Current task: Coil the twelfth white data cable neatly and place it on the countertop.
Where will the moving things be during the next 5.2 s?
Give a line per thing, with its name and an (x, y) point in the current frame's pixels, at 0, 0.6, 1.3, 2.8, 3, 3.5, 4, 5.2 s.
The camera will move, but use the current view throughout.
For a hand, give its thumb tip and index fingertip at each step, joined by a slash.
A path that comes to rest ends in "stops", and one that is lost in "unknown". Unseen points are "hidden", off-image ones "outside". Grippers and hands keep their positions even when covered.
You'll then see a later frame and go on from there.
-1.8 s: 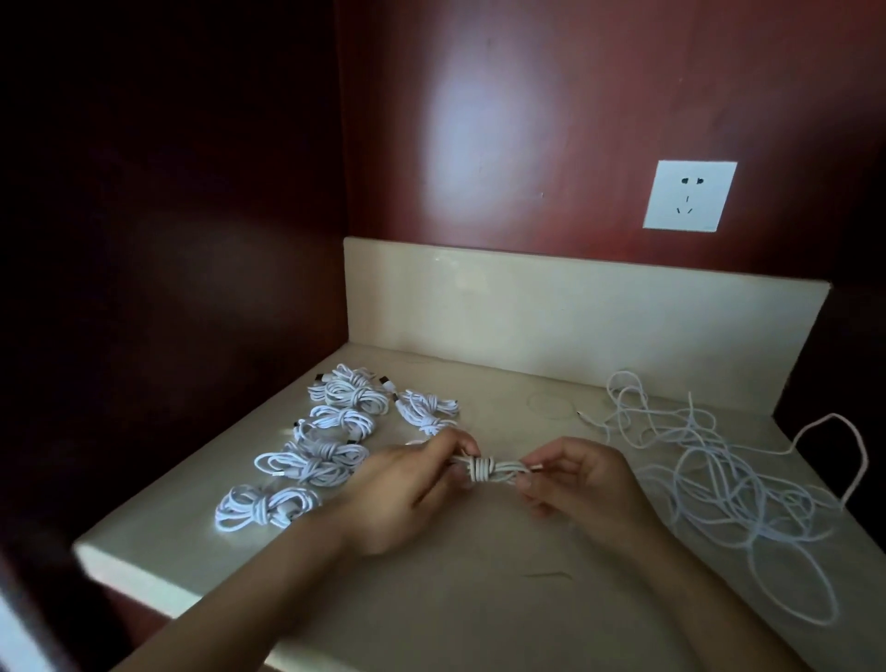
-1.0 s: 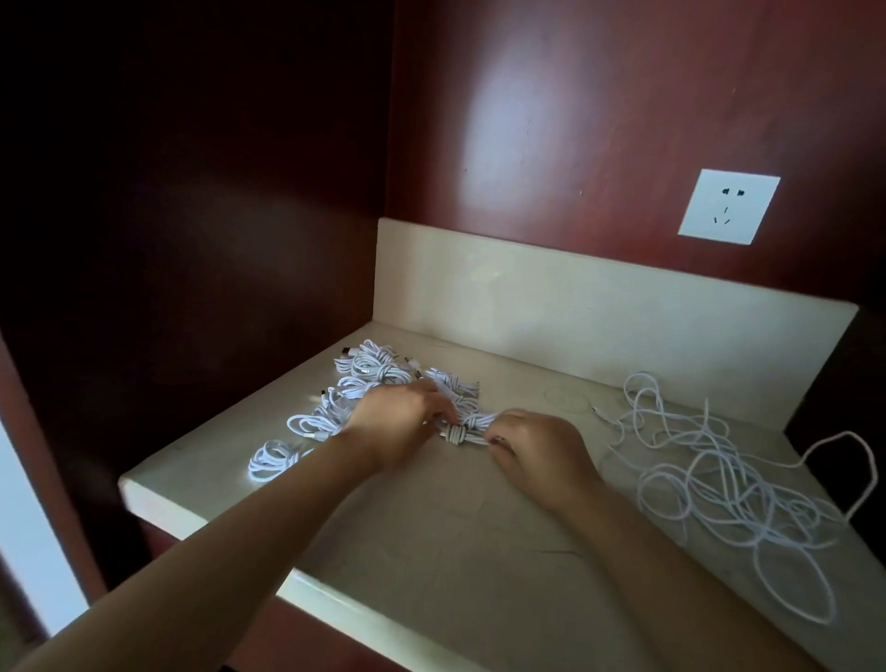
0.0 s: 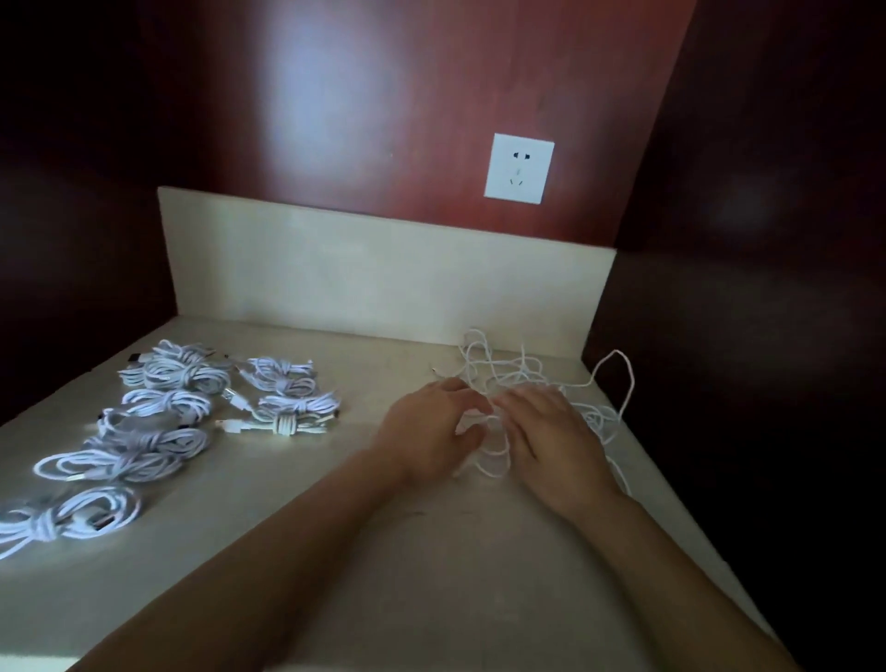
long white data cable: (519, 402) (541, 404) (505, 402) (506, 396) (504, 385) (503, 380) (490, 392) (446, 377)
left hand: (483, 427)/(491, 406) (489, 435)/(507, 412) (468, 356)/(481, 354) (444, 362)/(450, 381) (456, 331)/(461, 363) (415, 317)/(438, 320) (445, 369)/(454, 402) (383, 323)/(404, 312)
right hand: (505, 416)/(493, 404) (564, 455)/(551, 446) (524, 425)/(515, 406) (461, 380)/(460, 393) (458, 348)/(449, 367) (470, 373)/(471, 392) (468, 364)/(456, 372) (430, 388)/(422, 395)

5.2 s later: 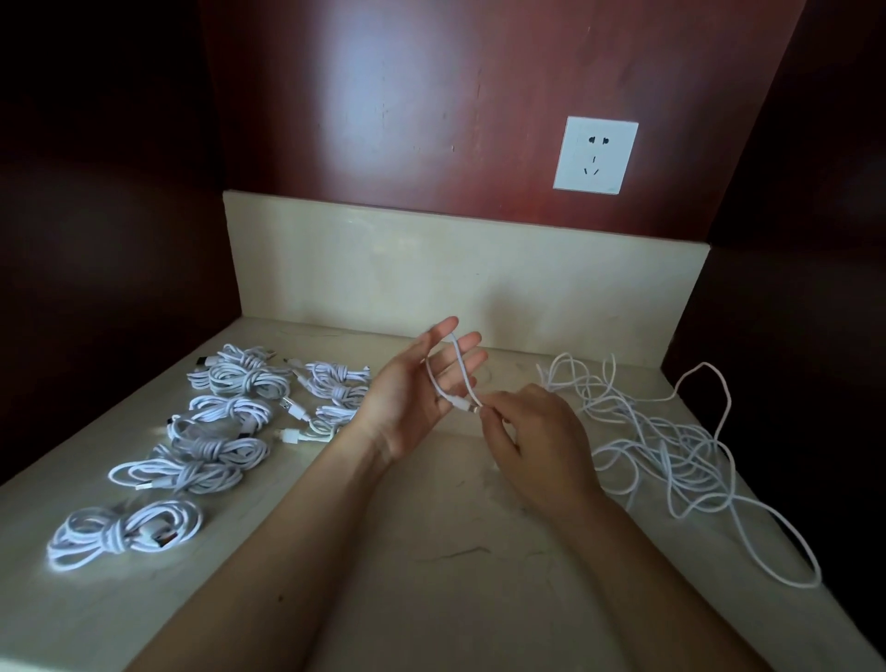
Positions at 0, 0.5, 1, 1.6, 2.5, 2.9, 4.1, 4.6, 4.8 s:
long white data cable: (512, 402) (477, 425) (475, 410) (483, 434) (457, 389) (441, 399) (466, 434) (487, 441) (473, 390)
left hand: (439, 333)/(462, 321) (415, 343)/(416, 343) (456, 376)/(450, 377) (504, 389)/(510, 433) (432, 336)/(475, 351) (415, 332)/(435, 353) (487, 368)/(481, 444) (509, 401)/(501, 456) (476, 364)/(496, 406)
right hand: (491, 407)/(481, 412) (477, 430)/(490, 444) (488, 400)/(495, 416) (508, 389)/(509, 404) (482, 420)/(485, 418) (469, 436)/(464, 434) (483, 415)/(498, 414) (518, 403)/(505, 393) (511, 400)/(510, 386)

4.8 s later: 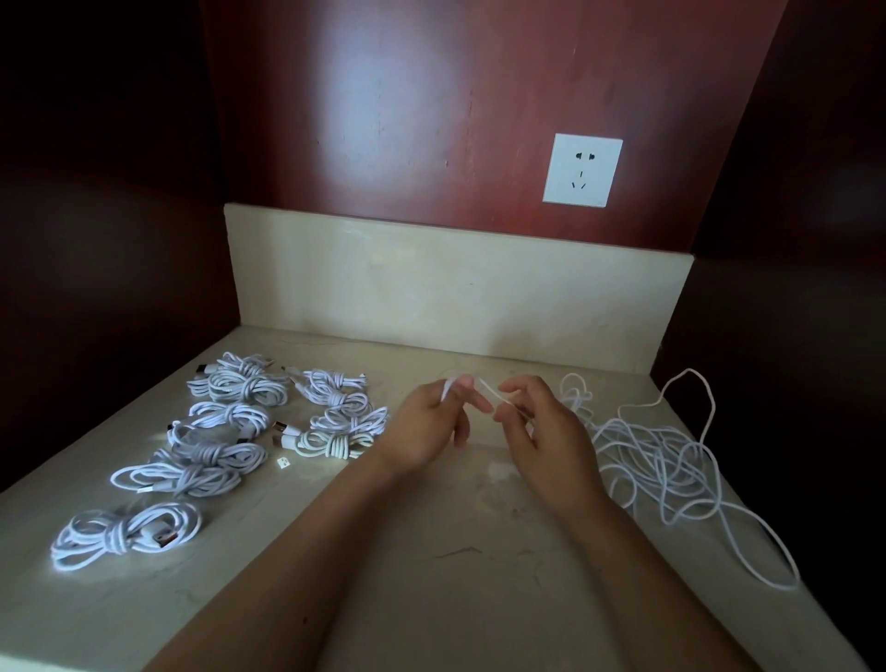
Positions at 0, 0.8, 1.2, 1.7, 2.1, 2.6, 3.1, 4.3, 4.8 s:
long white data cable: (465, 395) (393, 396) (428, 421) (472, 444) (465, 412) (441, 386) (419, 388) (383, 377) (446, 436)
left hand: (468, 370)/(488, 410) (356, 333)/(383, 350) (431, 349)/(440, 393) (504, 391)/(493, 453) (473, 373)/(495, 426) (426, 343)/(468, 366) (402, 329)/(420, 369) (375, 329)/(382, 367) (465, 367)/(464, 431)
right hand: (502, 404)/(501, 391) (458, 442)/(463, 450) (451, 423)/(444, 422) (500, 399)/(499, 397) (509, 397)/(502, 400) (481, 421)/(482, 421) (468, 432)/(475, 439) (468, 438)/(484, 449) (473, 404)/(497, 414)

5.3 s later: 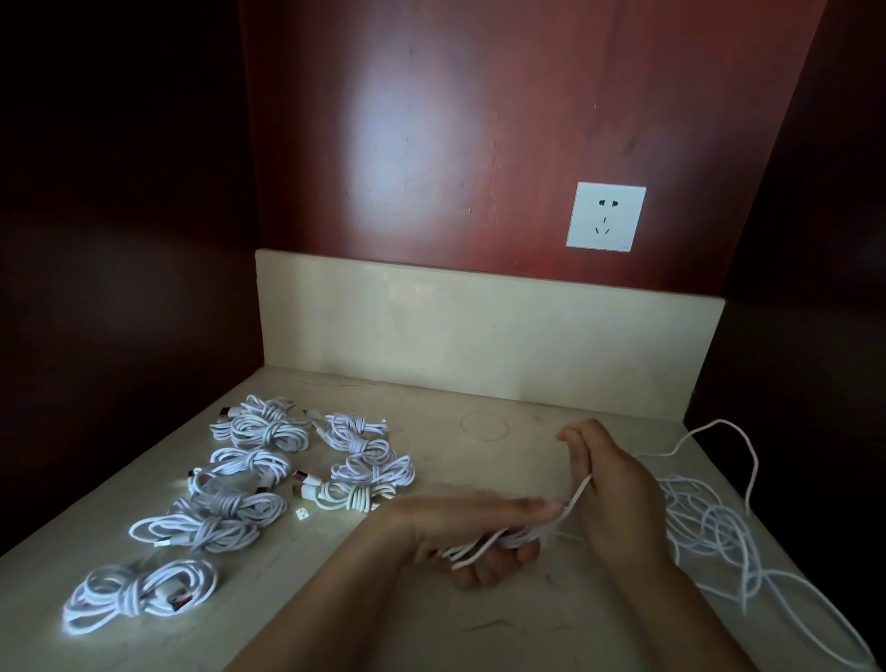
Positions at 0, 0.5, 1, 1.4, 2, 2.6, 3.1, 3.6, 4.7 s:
long white data cable: (498, 540) (480, 491) (454, 433) (403, 416) (402, 425) (489, 498) (479, 446) (428, 433) (441, 451)
left hand: (566, 497)/(530, 548) (509, 427)/(530, 489) (431, 383)/(475, 408) (386, 365)/(410, 388) (393, 370)/(416, 401) (516, 424)/(512, 502) (488, 405)/(516, 434) (407, 373)/(438, 409) (457, 409)/(464, 447)
right hand: (571, 428)/(562, 441) (540, 454)/(548, 465) (495, 473)/(500, 486) (516, 502)/(518, 494) (463, 515)/(461, 500) (524, 451)/(533, 456) (532, 453)/(528, 457) (541, 498)/(535, 442) (493, 463)/(508, 476)

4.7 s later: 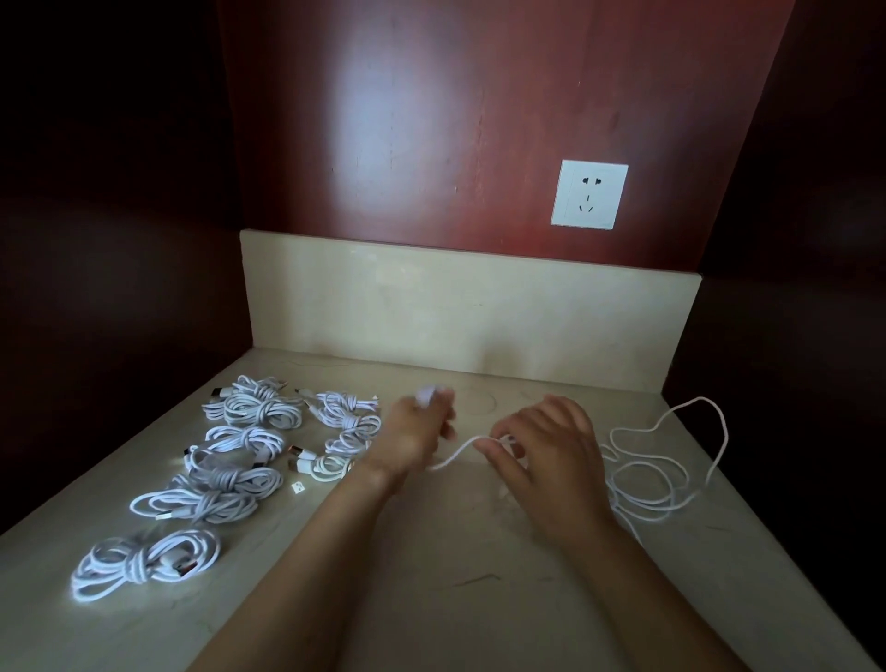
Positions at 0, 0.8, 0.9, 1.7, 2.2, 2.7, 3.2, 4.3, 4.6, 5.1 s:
long white data cable: (432, 423) (445, 428) (454, 434) (459, 421) (441, 423) (479, 444) (492, 457) (486, 418) (490, 443) (501, 433)
left hand: (446, 383)/(454, 419) (483, 398)/(495, 411) (501, 407)/(498, 425) (469, 370)/(492, 404) (463, 382)/(476, 413) (506, 469)/(513, 450) (505, 477)/(519, 457) (473, 372)/(452, 413) (488, 403)/(463, 434) (495, 371)/(480, 424)
right hand: (482, 432)/(496, 443) (510, 434)/(522, 371) (497, 428)/(488, 378) (520, 418)/(531, 444) (540, 426)/(555, 402) (503, 421)/(484, 412) (487, 412)/(470, 396) (509, 411)/(520, 376) (517, 409)/(517, 394) (483, 432)/(486, 421)

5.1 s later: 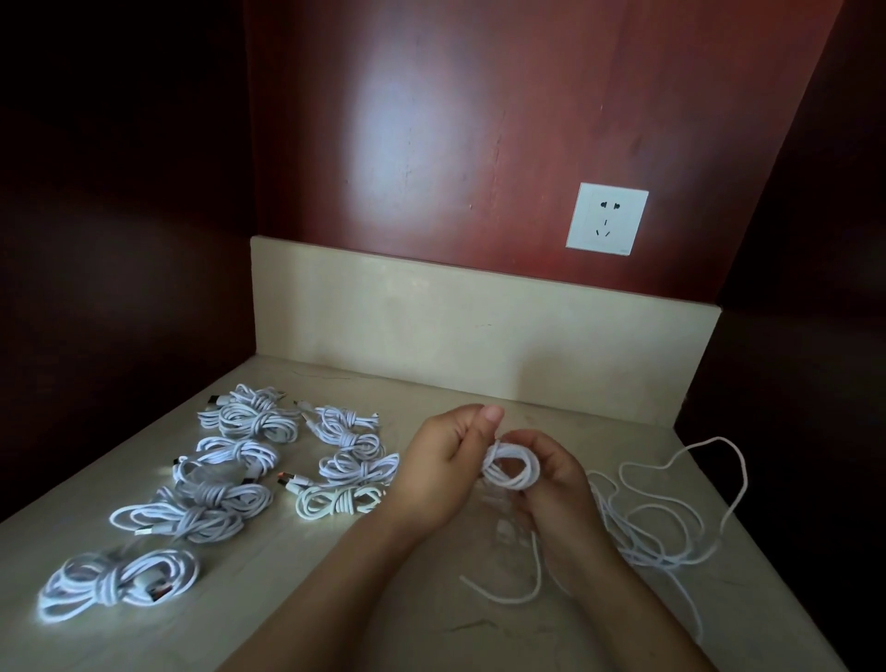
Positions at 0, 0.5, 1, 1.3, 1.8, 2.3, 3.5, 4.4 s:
long white data cable: (504, 466) (467, 455) (487, 449) (478, 454) (501, 489) (481, 447) (523, 477) (514, 445)
left hand: (501, 400)/(482, 455) (485, 410)/(450, 442) (469, 380)/(466, 434) (468, 398)/(447, 438) (502, 411)/(480, 460) (447, 384)/(456, 380) (530, 442)/(519, 462) (509, 421)/(520, 431)
right hand: (484, 463)/(488, 451) (476, 466)/(466, 476) (481, 446)/(470, 458) (452, 491)/(450, 516) (496, 448)/(500, 463) (472, 458)/(457, 479) (527, 431)/(522, 449) (539, 432)/(536, 423)

